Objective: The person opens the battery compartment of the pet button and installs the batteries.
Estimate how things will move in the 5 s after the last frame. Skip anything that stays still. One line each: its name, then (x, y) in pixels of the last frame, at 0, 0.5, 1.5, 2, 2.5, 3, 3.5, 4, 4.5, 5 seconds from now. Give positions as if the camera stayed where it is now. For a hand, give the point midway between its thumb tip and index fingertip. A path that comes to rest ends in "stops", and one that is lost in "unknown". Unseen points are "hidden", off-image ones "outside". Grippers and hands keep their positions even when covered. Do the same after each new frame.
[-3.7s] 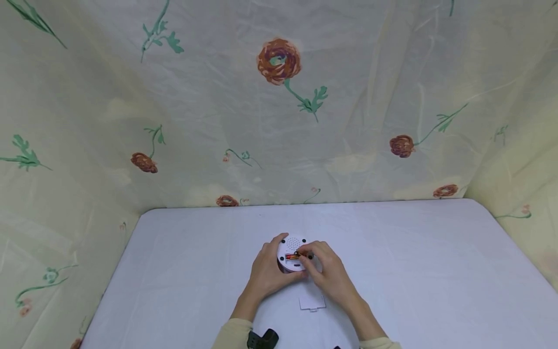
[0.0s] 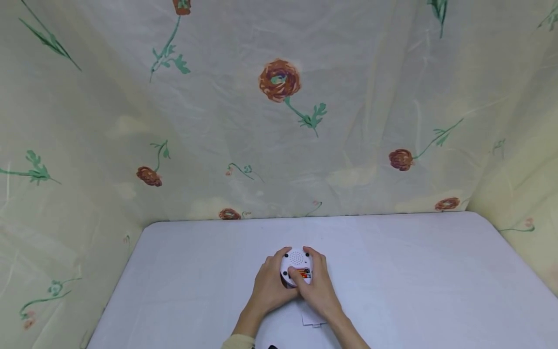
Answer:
right hand: (306, 251) (305, 253) (305, 253) (306, 254) (306, 254) (310, 252) (324, 265) (319, 303) (319, 311) (322, 307)

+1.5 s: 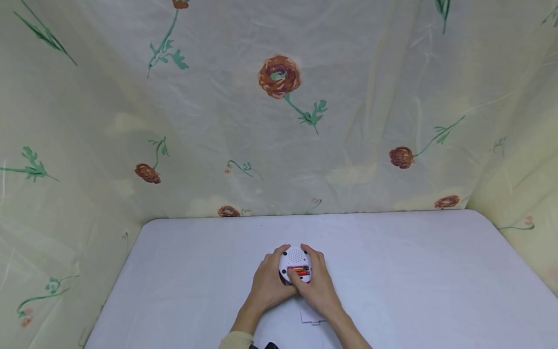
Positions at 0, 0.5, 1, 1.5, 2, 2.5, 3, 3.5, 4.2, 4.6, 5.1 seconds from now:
white battery cover: (311, 316) (311, 316) (311, 316) (311, 316) (311, 316) (312, 314) (313, 314) (315, 312) (318, 303) (319, 296) (316, 289)
right hand: (304, 251) (305, 252) (305, 252) (310, 250) (323, 263) (318, 301) (318, 309) (321, 305) (324, 296) (324, 290) (321, 283)

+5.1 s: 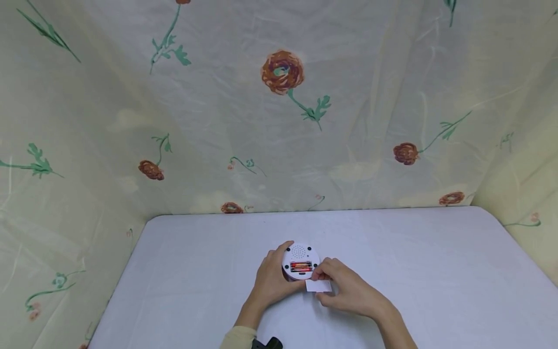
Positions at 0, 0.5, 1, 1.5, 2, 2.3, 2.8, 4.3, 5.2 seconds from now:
white battery cover: (319, 286) (311, 271) (307, 269) (302, 267) (300, 268) (301, 267) (301, 267) (301, 266) (298, 261)
right hand: (324, 280) (315, 267) (311, 265) (307, 265) (307, 264) (308, 255) (313, 249) (313, 249) (318, 258)

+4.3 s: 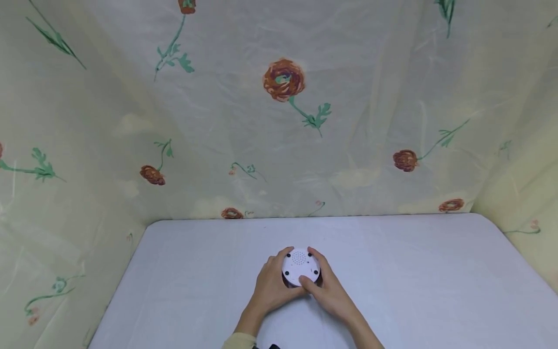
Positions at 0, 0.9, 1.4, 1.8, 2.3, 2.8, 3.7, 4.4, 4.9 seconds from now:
right hand: (313, 255) (319, 264) (315, 270) (316, 268) (321, 261) (326, 257) (328, 252) (325, 263) (324, 266)

